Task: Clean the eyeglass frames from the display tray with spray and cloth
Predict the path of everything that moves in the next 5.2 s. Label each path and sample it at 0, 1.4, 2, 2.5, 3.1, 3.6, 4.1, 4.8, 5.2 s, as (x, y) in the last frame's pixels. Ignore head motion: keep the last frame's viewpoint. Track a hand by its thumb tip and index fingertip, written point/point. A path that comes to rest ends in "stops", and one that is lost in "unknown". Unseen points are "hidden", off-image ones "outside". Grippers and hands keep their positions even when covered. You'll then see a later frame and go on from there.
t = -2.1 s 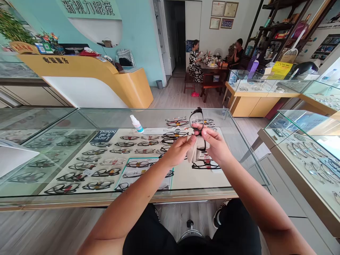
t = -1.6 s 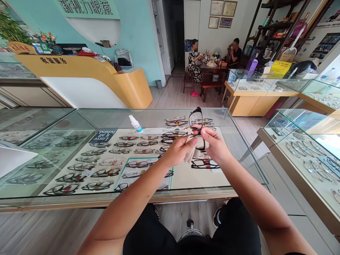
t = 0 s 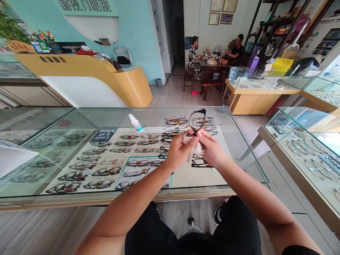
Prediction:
left hand: (203, 139)/(195, 137) (198, 134)/(198, 139) (202, 138)/(203, 138) (201, 138)/(198, 133) (197, 135)/(202, 133) (204, 144)/(201, 133) (195, 134)/(198, 135) (204, 143)/(200, 137) (196, 135)/(198, 136)
right hand: (197, 133)/(197, 138) (197, 131)/(195, 141) (203, 126)/(198, 133) (201, 128)/(196, 136) (203, 129)/(200, 137) (202, 130)/(198, 137) (198, 134)/(196, 140) (200, 131)/(197, 137) (198, 133)/(196, 140)

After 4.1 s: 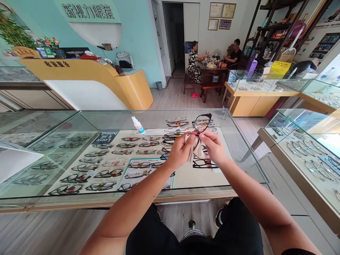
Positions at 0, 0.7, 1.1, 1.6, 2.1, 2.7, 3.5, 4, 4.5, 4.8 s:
black-framed eyeglasses: (200, 131) (200, 128) (198, 131) (218, 119) (217, 120) (202, 124) (198, 113) (197, 75) (204, 76) (202, 73)
beige cleaning cloth: (194, 147) (197, 143) (195, 147) (183, 135) (151, 139) (141, 145) stops
left hand: (196, 135)/(199, 136) (205, 143)/(201, 138) (197, 136)/(199, 138) (177, 121)/(179, 126) (154, 126)/(150, 131) (180, 128)/(175, 113) (194, 117)/(179, 95) (197, 90)/(163, 56) (195, 90)/(176, 58) (194, 89)/(168, 52)
right hand: (199, 135)/(197, 141) (201, 132)/(198, 138) (199, 135)/(197, 141) (219, 120)/(216, 124) (219, 119)/(215, 123) (206, 130)/(207, 134) (204, 125)/(211, 102) (212, 96)/(221, 67) (220, 90)/(230, 60) (219, 89)/(232, 63)

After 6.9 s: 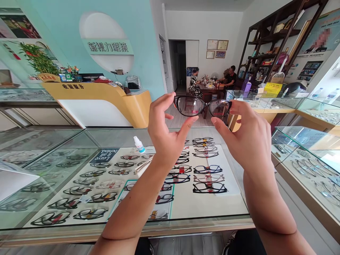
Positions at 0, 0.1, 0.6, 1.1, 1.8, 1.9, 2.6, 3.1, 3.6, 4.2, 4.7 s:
black-framed eyeglasses: (204, 107) (204, 107) (204, 105) (203, 104) (202, 104) (201, 105) (204, 107) (201, 104) (195, 102) (202, 108) (201, 108)
left hand: (199, 120)/(175, 95) (198, 120)/(175, 95) (195, 118)/(174, 94) (194, 116)/(172, 94) (193, 115)/(170, 97) (194, 116)/(170, 99) (198, 118)/(174, 101) (195, 116)/(172, 97) (189, 114)/(167, 93) (196, 119)/(172, 102) (195, 118)/(172, 102)
right hand: (215, 117)/(224, 106) (214, 118)/(224, 106) (215, 118)/(227, 101) (218, 118)/(228, 98) (218, 117)/(225, 97) (217, 116)/(224, 98) (217, 117)/(222, 102) (217, 117)/(223, 97) (212, 120)/(217, 96) (217, 109)/(217, 102) (218, 109)/(218, 105)

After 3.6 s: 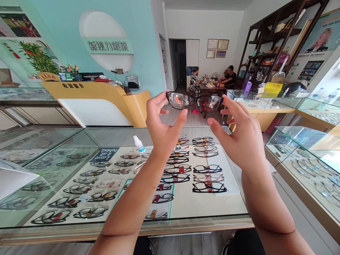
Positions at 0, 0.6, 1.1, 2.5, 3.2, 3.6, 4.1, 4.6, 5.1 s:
black-framed eyeglasses: (194, 101) (201, 107) (201, 107) (197, 106) (200, 108) (184, 103) (192, 107) (189, 111) (186, 140)
left hand: (189, 113)/(167, 93) (196, 119)/(171, 102) (194, 118)/(171, 101) (190, 116)/(167, 101) (195, 118)/(170, 101) (187, 110)/(152, 90) (192, 115)/(159, 98) (187, 123)/(159, 104) (185, 145)/(166, 131)
right hand: (212, 120)/(216, 95) (217, 109)/(217, 102) (217, 108)/(218, 105) (215, 117)/(217, 96) (217, 110)/(219, 99) (209, 113)/(209, 91) (226, 105)/(219, 96) (225, 113)/(217, 105) (208, 142)/(200, 137)

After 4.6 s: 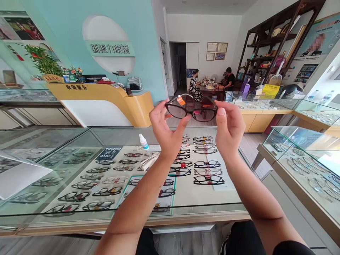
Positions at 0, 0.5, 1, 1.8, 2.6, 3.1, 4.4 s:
black-framed eyeglasses: (191, 110) (188, 137) (190, 139) (189, 143) (190, 143) (191, 144) (195, 145)
left hand: (189, 120)/(166, 105) (187, 142)/(170, 129) (189, 144)/(174, 132) (193, 147)/(186, 134) (192, 148)/(184, 133) (192, 149)/(184, 133) (191, 147)/(190, 147)
right hand: (220, 111)/(215, 105) (207, 137)/(201, 134) (207, 137)/(200, 136) (196, 144)/(195, 147) (194, 145)/(194, 149) (193, 146)/(192, 150) (221, 126)/(223, 134)

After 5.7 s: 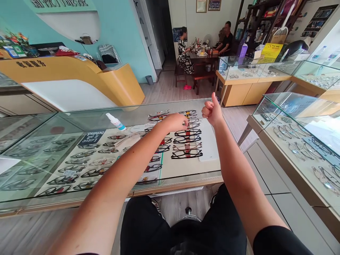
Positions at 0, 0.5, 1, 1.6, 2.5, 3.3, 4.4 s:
thin gray-framed eyeglasses: (189, 125) (189, 124) (177, 118) (162, 119) (163, 120) (164, 120) (165, 115)
left hand: (185, 128)/(187, 127) (187, 125)/(188, 125) (177, 119)/(173, 121) (163, 121)/(163, 123) (165, 123)/(164, 125) (166, 123)/(165, 125) (163, 119)/(161, 123)
right hand: (212, 90)/(211, 108) (214, 88)/(214, 106) (203, 101)/(208, 106) (180, 130)/(184, 124) (172, 124)/(186, 121) (167, 126)/(183, 123) (184, 118)/(188, 118)

